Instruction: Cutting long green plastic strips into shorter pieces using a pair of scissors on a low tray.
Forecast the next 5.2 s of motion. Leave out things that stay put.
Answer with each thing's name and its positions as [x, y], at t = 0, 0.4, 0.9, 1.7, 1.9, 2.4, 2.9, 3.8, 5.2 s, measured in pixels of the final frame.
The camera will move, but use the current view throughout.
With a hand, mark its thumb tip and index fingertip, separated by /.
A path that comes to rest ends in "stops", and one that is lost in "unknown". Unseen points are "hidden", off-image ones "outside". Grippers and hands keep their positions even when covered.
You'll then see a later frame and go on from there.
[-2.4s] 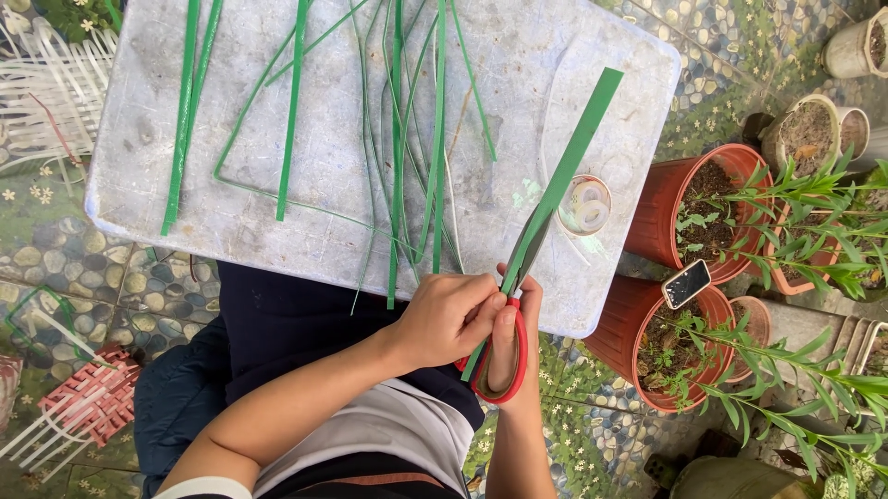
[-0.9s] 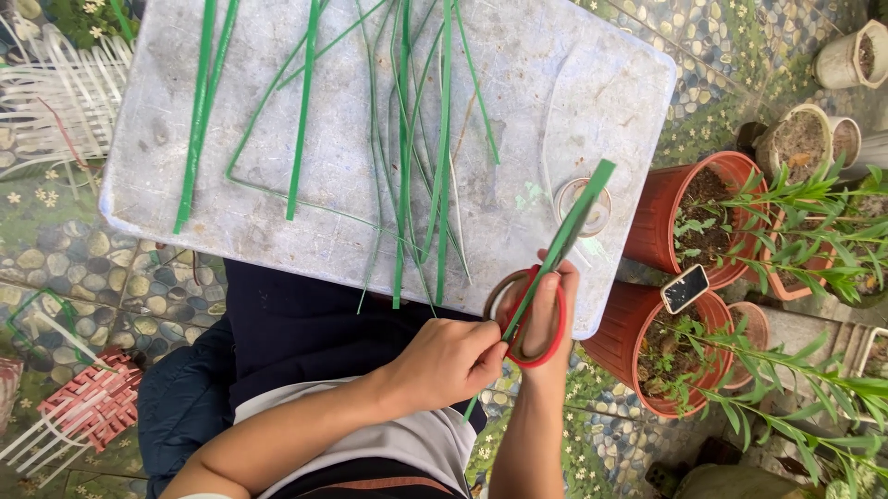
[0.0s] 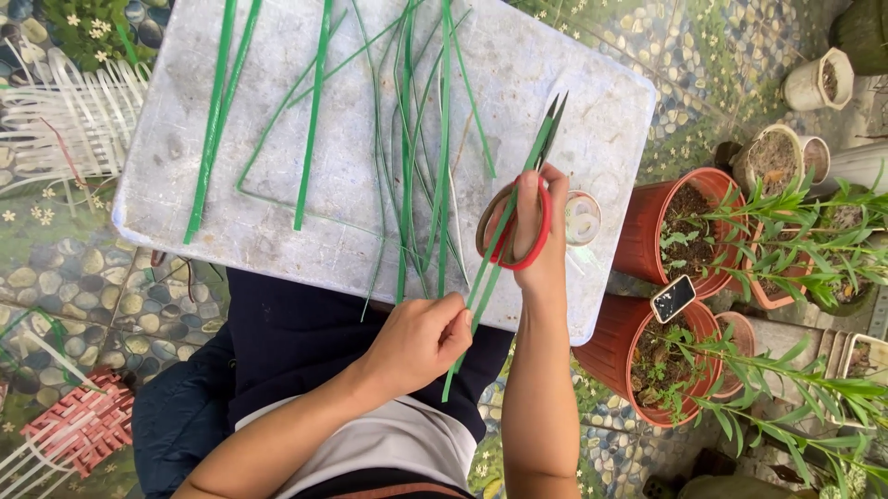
red-handled scissors: [529, 184] [559, 79] [604, 61] [664, 226] [579, 244] [422, 302] outside [354, 330] [611, 107]
green plastic strip: [502, 238] [516, 174] [525, 173] [455, 146] stops
narrow green plastic strip: hidden [458, 146] [486, 106] [389, 126] stops
left hand: [465, 316]/[443, 330] [441, 258]/[414, 279] [475, 221]/[449, 241] [399, 187]/[381, 138] [434, 217]/[429, 177] [440, 392]/[432, 284] outside [391, 380]/[340, 268] [267, 258]/[282, 248]
right hand: [527, 173]/[520, 179] [566, 61]/[549, 85] [646, 50]/[601, 31] [638, 229]/[675, 210] [562, 259]/[600, 219] [406, 321]/[444, 277] [439, 310]/[442, 308] [350, 333]/[363, 309] [613, 129]/[644, 127]

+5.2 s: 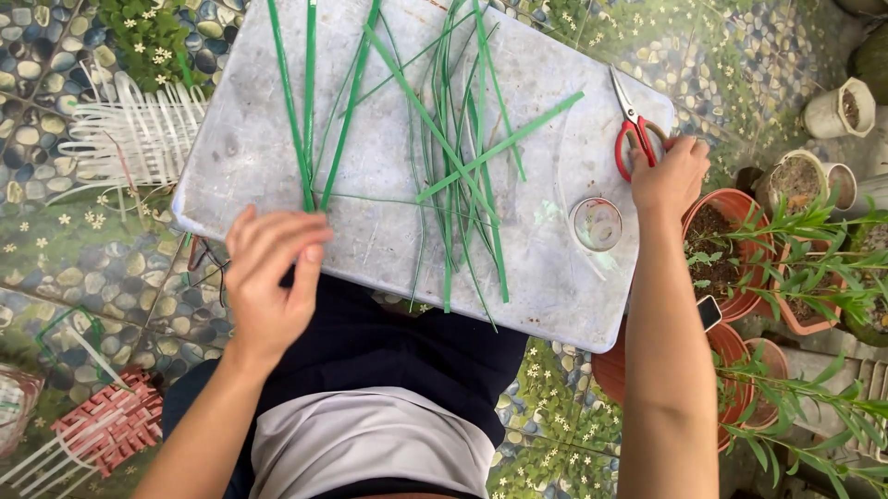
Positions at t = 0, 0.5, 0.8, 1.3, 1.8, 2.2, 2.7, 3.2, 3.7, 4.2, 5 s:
red-handled scissors: [634, 128] [627, 185] stops
left hand: [318, 244]/[330, 238] [624, 295]/[636, 204] [534, 486]/[580, 462] outside [546, 464]/[583, 339] [493, 360]/[547, 269] [431, 217]/[448, 214] [275, 259]/[304, 270] [320, 276]/[311, 295] [245, 292]/[273, 342] [339, 353]/[269, 326]
right hand: [636, 149]/[667, 147] [543, 341]/[576, 289] outside/[481, 339] outside/[512, 470] [607, 402]/[599, 310] [573, 485]/[577, 347] [556, 474]/[468, 383] [666, 349]/[645, 348] [661, 382]/[617, 397] [677, 431]/[613, 441] [465, 428]/[474, 411]

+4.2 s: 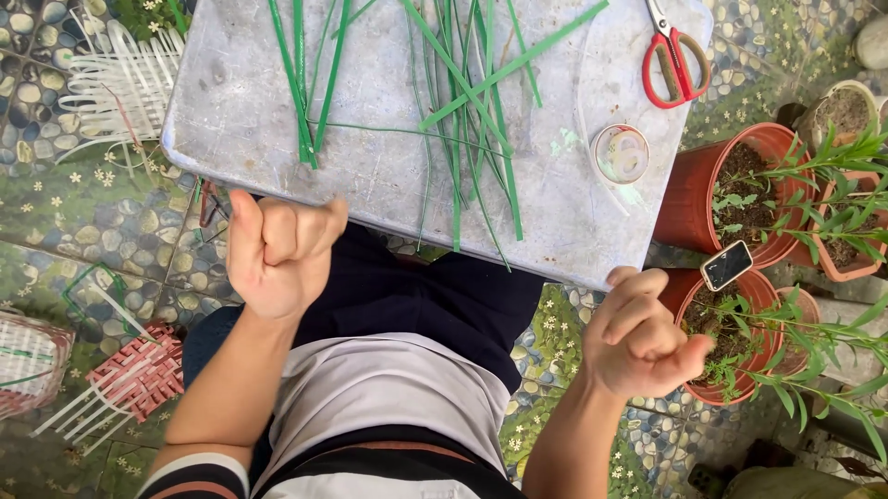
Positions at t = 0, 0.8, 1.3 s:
left hand: [238, 198]/[275, 257] [351, 287]/[281, 266] [298, 246]/[308, 241]
right hand: [713, 346]/[640, 361] [484, 369]/[493, 354] [471, 380]/[472, 366]

